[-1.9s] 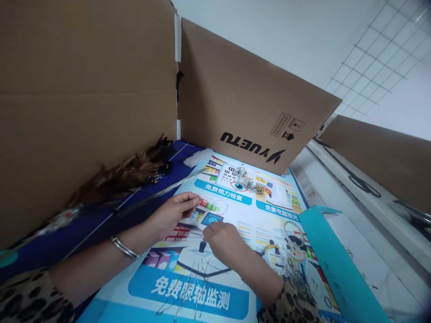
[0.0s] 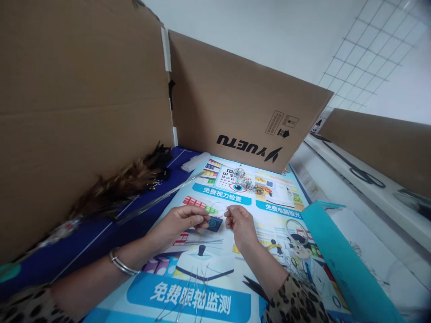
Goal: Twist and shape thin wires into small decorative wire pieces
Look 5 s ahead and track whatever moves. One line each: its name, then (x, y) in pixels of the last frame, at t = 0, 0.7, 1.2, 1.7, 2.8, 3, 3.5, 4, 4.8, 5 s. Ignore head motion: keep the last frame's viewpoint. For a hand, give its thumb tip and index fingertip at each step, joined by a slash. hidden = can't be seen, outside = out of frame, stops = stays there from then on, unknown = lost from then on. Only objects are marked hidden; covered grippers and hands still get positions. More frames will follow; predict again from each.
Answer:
thin hooked wires: (226, 212) (261, 193) (212, 232) (210, 234) (216, 214) stops
right hand: (233, 207)/(231, 209) (267, 190)/(263, 192) (212, 245)/(211, 248) (217, 240)/(210, 248) (223, 212)/(216, 222) stops

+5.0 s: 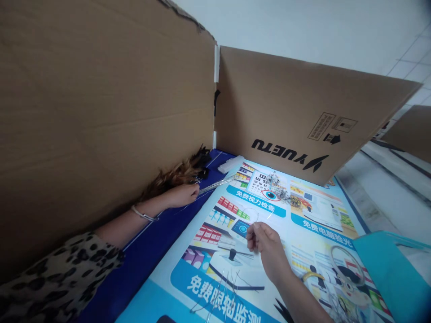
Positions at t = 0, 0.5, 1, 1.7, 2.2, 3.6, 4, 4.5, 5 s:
thin hooked wires: (253, 223) (254, 222) (252, 226) (241, 249) (242, 250) (256, 250) (250, 250) (247, 248) (247, 256)
long thin silver wire: hidden hidden hidden (205, 190) (204, 189) (231, 190) (234, 200) (234, 204) (233, 206)
left hand: (196, 195)/(196, 197) (197, 198)/(196, 201) (195, 198)/(195, 200) (194, 204)/(197, 202) (191, 205)/(189, 208) (233, 198)/(233, 197) (233, 200)/(234, 201) (233, 203)/(236, 204) (232, 205)/(235, 206)
right hand: (257, 223)/(249, 232) (258, 222)/(251, 231) (249, 229)/(247, 242) (242, 251)/(252, 264) (244, 253)/(250, 263) (258, 252)/(262, 257) (255, 254)/(258, 257) (252, 253)/(255, 254) (253, 262)/(257, 265)

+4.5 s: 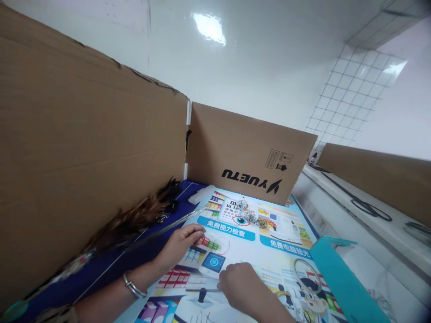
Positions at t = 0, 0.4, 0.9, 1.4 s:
thin hooked wires: (217, 279) (218, 288) (200, 288) (197, 286)
long thin silver wire: (203, 232) (202, 236) (193, 234) (192, 236)
left hand: (202, 232)/(205, 232) (201, 234)/(204, 236) (191, 239)/(193, 242) (192, 239)/(192, 243)
right hand: (222, 283)/(226, 284) (223, 293)/(228, 296) (202, 304)/(211, 301) (196, 310)/(206, 299)

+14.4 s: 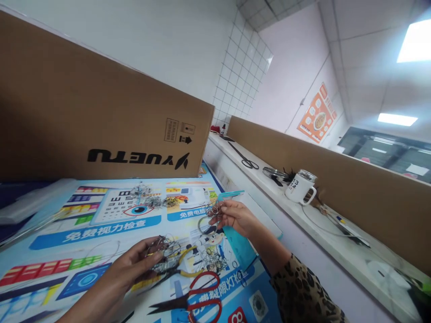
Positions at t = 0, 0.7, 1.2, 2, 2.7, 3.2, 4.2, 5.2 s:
large cluster of silver wire ornaments: (168, 252) (139, 249) (136, 248) (140, 250) (140, 250) (139, 250) (143, 253) (148, 256)
small cluster of silver wire ornaments: (214, 214) (162, 232) (160, 237) (165, 236) (191, 218) (250, 193) hidden hidden
left hand: (163, 247)/(162, 237) (130, 245)/(136, 235) (130, 243)/(133, 235) (135, 247)/(138, 239) (131, 248)/(137, 237) (125, 247)/(139, 237) (135, 264)/(143, 241) (140, 263)/(148, 251)
right hand: (223, 209)/(216, 209) (178, 223)/(168, 224) (172, 230)/(167, 230) (177, 231)/(170, 230) (200, 211)/(194, 210) (252, 193)/(252, 188) (186, 239)/(185, 229) (160, 250)/(147, 247)

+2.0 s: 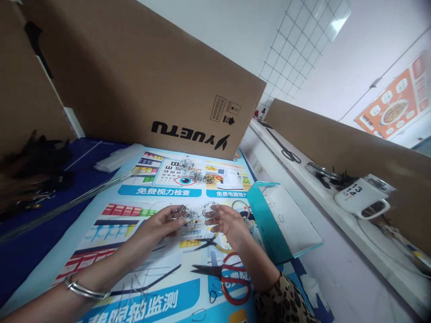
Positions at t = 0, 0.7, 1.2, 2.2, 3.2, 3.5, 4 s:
large cluster of silver wire ornaments: (190, 219) (190, 219) (190, 219) (193, 223) (196, 227) (193, 225) (200, 221)
small cluster of silver wire ornaments: (210, 213) (234, 203) (296, 191) hidden hidden hidden hidden
left hand: (188, 216)/(188, 208) (184, 216)/(188, 207) (180, 214)/(189, 207) (187, 231)/(192, 212) (192, 232)/(197, 222) (187, 228)/(182, 229) (185, 230)/(189, 220)
right hand: (221, 211)/(214, 208) (244, 198)/(238, 195) (300, 191)/(299, 186) (229, 222)/(227, 211) (206, 225)/(195, 218) (200, 235)/(196, 214) (210, 221)/(209, 214)

